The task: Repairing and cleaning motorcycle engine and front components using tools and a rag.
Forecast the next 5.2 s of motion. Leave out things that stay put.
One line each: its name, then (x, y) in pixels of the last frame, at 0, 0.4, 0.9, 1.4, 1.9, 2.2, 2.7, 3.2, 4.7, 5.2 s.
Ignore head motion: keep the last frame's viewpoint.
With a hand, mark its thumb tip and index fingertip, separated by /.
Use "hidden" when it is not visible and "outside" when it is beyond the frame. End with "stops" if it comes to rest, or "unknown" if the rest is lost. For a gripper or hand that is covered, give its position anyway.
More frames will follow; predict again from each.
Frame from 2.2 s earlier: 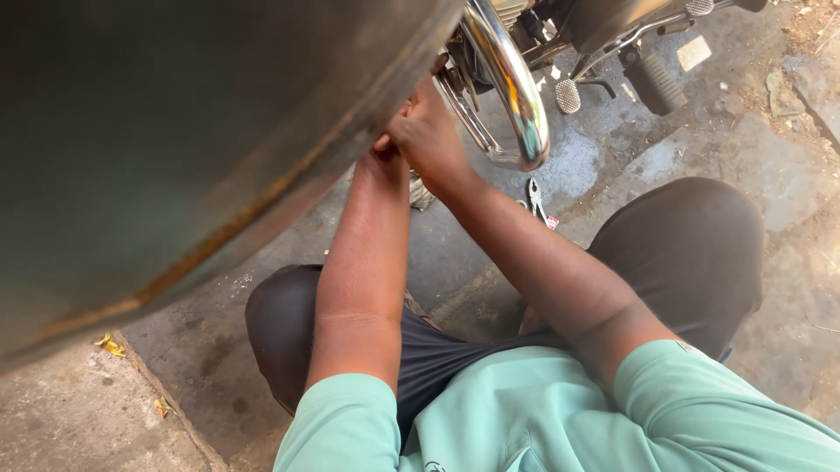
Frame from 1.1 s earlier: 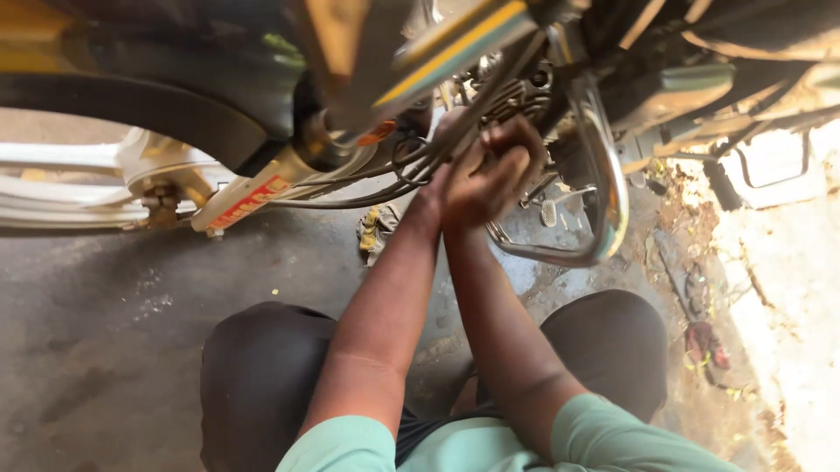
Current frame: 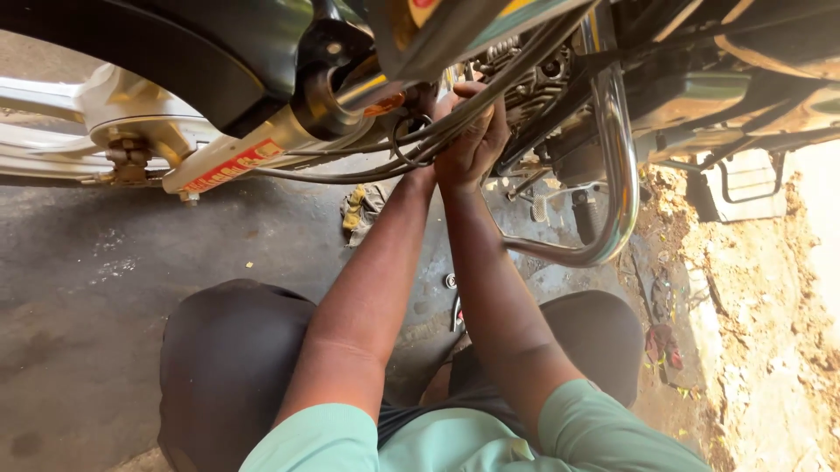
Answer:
short steel pipe: hidden hidden hidden hidden hidden hidden hidden (482, 158) (471, 162) (461, 170)
metal socket wrench: hidden (462, 138) (463, 131) (464, 124) (466, 118) (445, 96) (444, 74) (477, 94) hidden hidden
left hand: (476, 97)/(482, 98) (488, 106)/(484, 112) (494, 104)/(486, 109) (490, 110)/(483, 117) (477, 125)/(477, 116) (455, 118)/(465, 112) (456, 92)/(466, 96) (463, 75)/(473, 72) (455, 80)/(469, 79) (382, 92)/(404, 91)
right hand: (490, 105)/(463, 86) (514, 152)/(502, 118) (531, 122)/(528, 91) (515, 189)/(512, 160) (470, 138)/(510, 126) (438, 111)/(456, 86) (441, 88)/(465, 68) (457, 142)/(466, 127) (443, 148)/(459, 127) (423, 166)/(449, 139)

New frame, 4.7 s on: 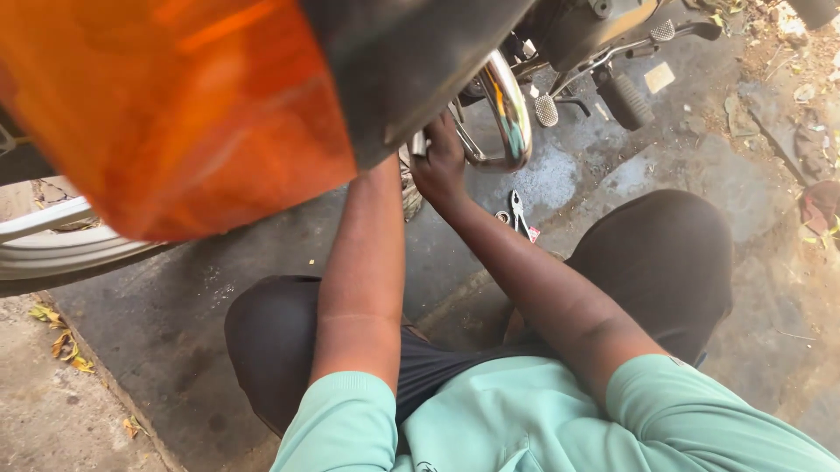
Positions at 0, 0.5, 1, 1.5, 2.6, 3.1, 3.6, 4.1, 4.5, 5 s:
short steel pipe: (419, 142) (429, 148) (433, 139) (416, 83) (430, 116) (429, 117) (425, 254) (417, 302) stops
metal socket wrench: hidden hidden hidden (425, 34) (428, 62) (427, 54) (414, 48) (402, 41) (391, 36) (401, 41)
left hand: (407, 56)/(425, 45) (346, 104)/(370, 91) (383, 53)/(410, 40) (386, 59)/(413, 44) (410, 40)/(411, 33) (411, 41)/(417, 28) (396, 46)/(401, 56) (388, 59)/(399, 61) (398, 55)/(404, 41) (381, 16)/(394, 36)
right hand: (414, 131)/(415, 105) (410, 153)/(420, 118) (411, 140)/(427, 107) (386, 105)/(401, 73) (415, 139)/(433, 116) (426, 116)/(422, 105) (433, 251)/(432, 240) (487, 110)/(490, 94) (467, 133)/(438, 106) (478, 117)/(443, 134)

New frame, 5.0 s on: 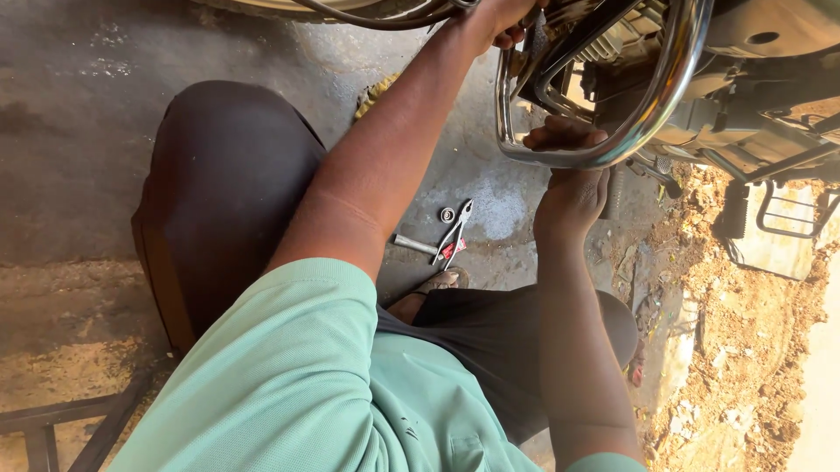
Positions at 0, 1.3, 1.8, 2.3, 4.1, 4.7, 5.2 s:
right hand: (610, 137)/(558, 124) (605, 133)/(553, 122) (602, 137)/(550, 126) (592, 128)/(540, 121) (589, 129)/(544, 117) (590, 128)/(539, 121) (586, 131)/(536, 123)

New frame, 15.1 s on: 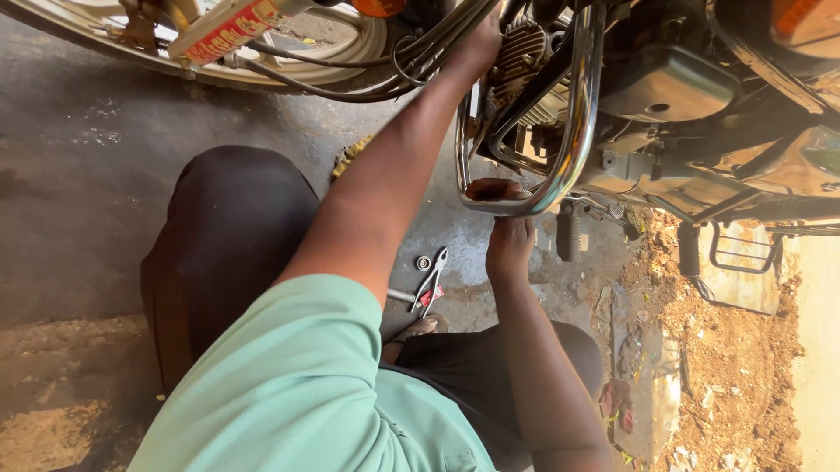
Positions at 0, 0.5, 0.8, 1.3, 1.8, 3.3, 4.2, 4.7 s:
metal socket wrench: (473, 80) (471, 78) (469, 77) hidden hidden (474, 46) (463, 84) hidden
left hand: (496, 4)/(497, 19) (486, 33)/(477, 28) (478, 71)/(472, 64) (493, 10)/(487, 4) (486, 19)/(483, 14) (482, 43)/(477, 32) (468, 75)/(476, 71) (481, 26)/(484, 34)

